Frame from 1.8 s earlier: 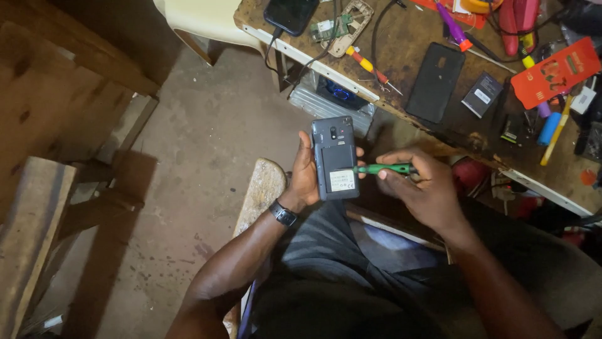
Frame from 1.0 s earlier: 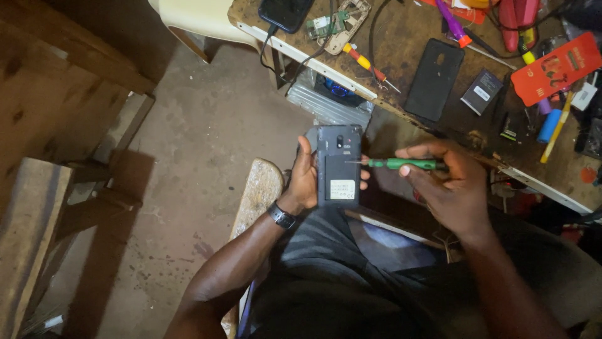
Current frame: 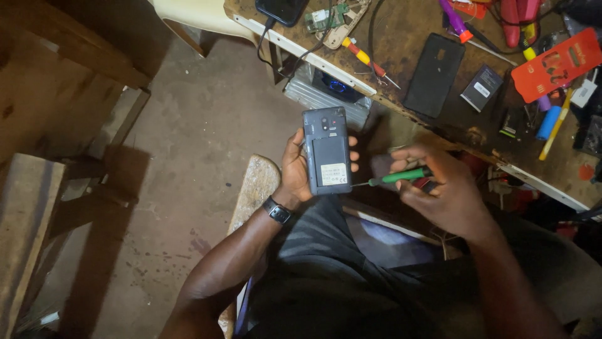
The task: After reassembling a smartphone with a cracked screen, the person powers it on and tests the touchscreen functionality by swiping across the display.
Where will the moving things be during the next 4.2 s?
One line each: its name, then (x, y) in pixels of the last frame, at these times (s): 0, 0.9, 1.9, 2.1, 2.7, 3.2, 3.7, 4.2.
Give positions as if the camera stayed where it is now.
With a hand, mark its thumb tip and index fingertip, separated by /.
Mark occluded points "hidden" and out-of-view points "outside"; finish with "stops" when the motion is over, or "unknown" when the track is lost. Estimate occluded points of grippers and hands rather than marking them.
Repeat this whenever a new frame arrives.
dark smartphone with open back and white label: (327, 152) (333, 155) (340, 157) (339, 156) (334, 152) stops
green-handled screwdriver: (397, 176) (387, 168) (391, 157) (391, 158) (414, 165) (410, 186) stops
left hand: (300, 132)/(343, 131) (309, 133)/(353, 135) (349, 165)/(358, 140) (345, 160)/(356, 139) (325, 143)/(355, 136) (339, 166)/(358, 133) (336, 166)/(354, 136) (334, 169)/(351, 126)
right hand: (395, 185)/(395, 154) (393, 172)/(393, 153) (398, 156)/(402, 145) (396, 158)/(401, 144) (423, 171)/(429, 155) (415, 187)/(424, 173) stops

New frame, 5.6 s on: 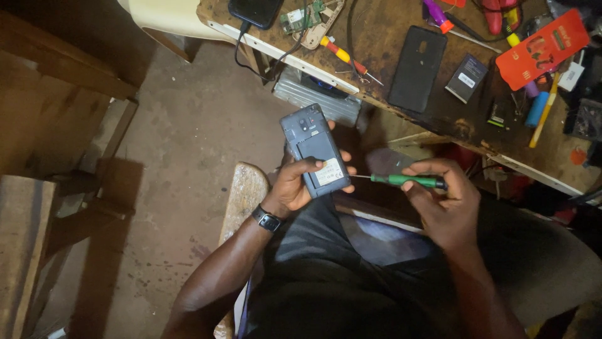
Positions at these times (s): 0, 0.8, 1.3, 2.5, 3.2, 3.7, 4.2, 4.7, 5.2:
dark smartphone with open back and white label: (315, 151) (319, 153) (317, 152) (312, 149) (312, 149) (311, 149) (306, 149) stops
green-handled screwdriver: (402, 180) (381, 178) (390, 179) (396, 181) (395, 184) (369, 190) (360, 192) (358, 187) (353, 186)
left hand: (320, 168)/(336, 130) (335, 171)/(340, 130) (328, 164)/(339, 137) (321, 161)/(333, 138) (322, 162)/(334, 139) (327, 161)/(335, 148) (323, 157)/(328, 130) (317, 152)/(326, 142) (313, 149)/(318, 124)
right hand: (407, 180)/(417, 167) (385, 181)/(391, 169) (395, 180)/(402, 167) (402, 182)/(408, 167) (398, 189)/(403, 177) (374, 193)/(368, 187) (354, 197)/(352, 184) (355, 192)/(364, 185) (364, 196)/(353, 186)

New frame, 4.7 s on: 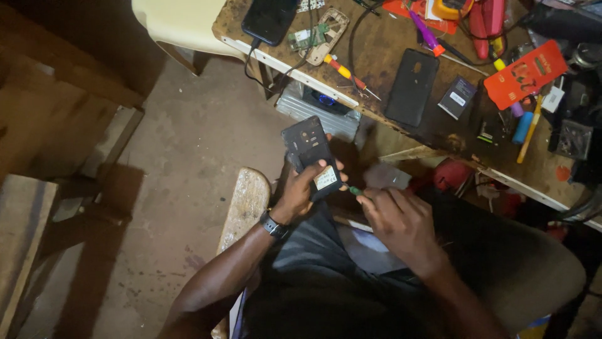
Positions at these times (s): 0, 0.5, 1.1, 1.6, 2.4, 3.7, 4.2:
left hand: (324, 160)/(332, 151) (319, 158)/(324, 136) (320, 156)/(326, 139) (315, 153)/(327, 137) (278, 153)/(324, 143) (285, 151)/(330, 145) (287, 147)/(330, 139)

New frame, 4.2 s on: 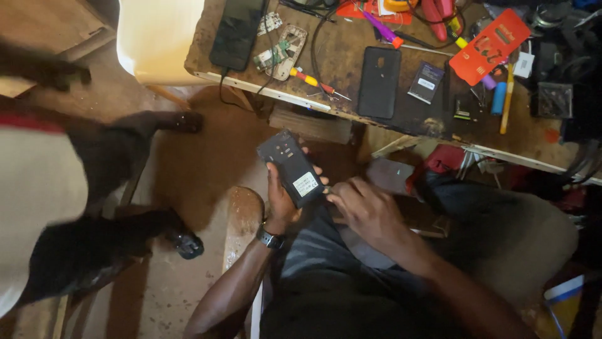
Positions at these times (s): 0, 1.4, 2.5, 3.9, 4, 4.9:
dark smartphone with open back and white label: (291, 169) (310, 169) (323, 187) (325, 189) stops
green-handled screwdriver: (335, 193) (407, 115) (353, 169) stops
left hand: (267, 165)/(307, 149) (276, 166)/(329, 159) (295, 162)/(340, 166) (306, 170)/(342, 176) (305, 166)/(341, 173) (300, 168)/(341, 180)
right hand: (331, 198)/(336, 195) (415, 123)/(414, 113) (355, 173)/(361, 159) (357, 171)/(363, 158) (356, 173)/(361, 159) (357, 176)/(361, 162)

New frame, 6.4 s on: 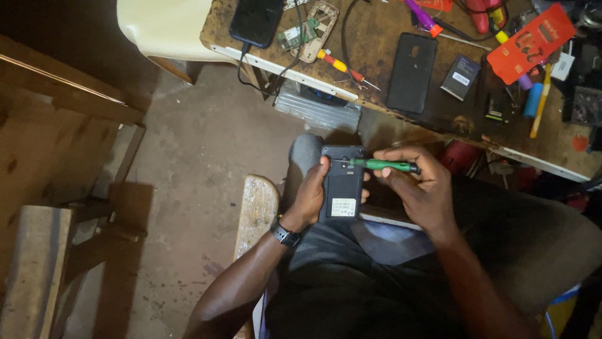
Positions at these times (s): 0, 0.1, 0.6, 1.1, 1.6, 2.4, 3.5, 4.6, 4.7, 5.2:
green-handled screwdriver: (379, 165) (381, 165) (375, 173) (373, 173) (373, 174) (367, 182) (374, 181) stops
left hand: (327, 157)/(358, 169) (323, 156)/(359, 170) (317, 156)/(348, 143) (317, 158)/(348, 147) (317, 158)/(347, 146) (323, 159)/(342, 140) (313, 166)/(347, 145) (325, 181)/(346, 144) stops
right hand: (382, 169)/(386, 154) (384, 168)/(390, 153) (375, 178)/(378, 169) (376, 177)/(376, 170) (377, 179)/(376, 173) (370, 185)/(373, 182) (369, 189)/(375, 173) (372, 187)/(381, 182) (369, 190)/(377, 185) (363, 188)/(372, 179)

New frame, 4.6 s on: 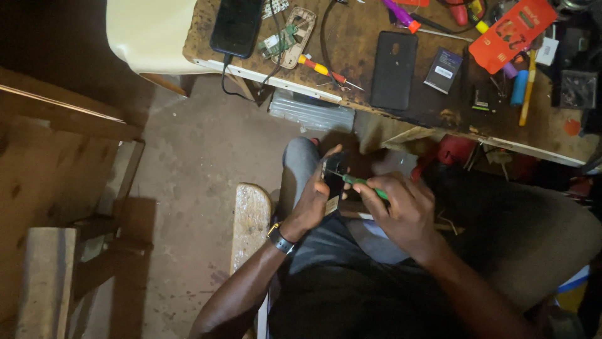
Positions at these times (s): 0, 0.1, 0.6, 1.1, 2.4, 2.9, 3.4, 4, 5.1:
dark smartphone with open back and white label: (333, 183) (334, 183) (330, 183) (333, 185) (338, 189) (341, 193) (327, 170) (346, 154) (342, 154)
green-handled screwdriver: (363, 185) (364, 186) (361, 184) (362, 183) (372, 184) (373, 187) (403, 160) (382, 94) (372, 11)
left hand: (313, 184)/(335, 145) (313, 183)/(333, 143) (316, 185)/(332, 146) (312, 186)/(334, 145) (319, 189)/(339, 151) (320, 187)/(341, 154) (295, 148)/(326, 130) (311, 124)/(365, 133) (306, 128)/(367, 138)
right hand: (360, 188)/(369, 182) (357, 190)/(364, 185) (351, 189)/(359, 180) (351, 188)/(358, 175) (357, 187)/(365, 175) (358, 186)/(363, 175) (400, 163)/(391, 153) (383, 113)/(377, 99) (443, 92)/(457, 74)

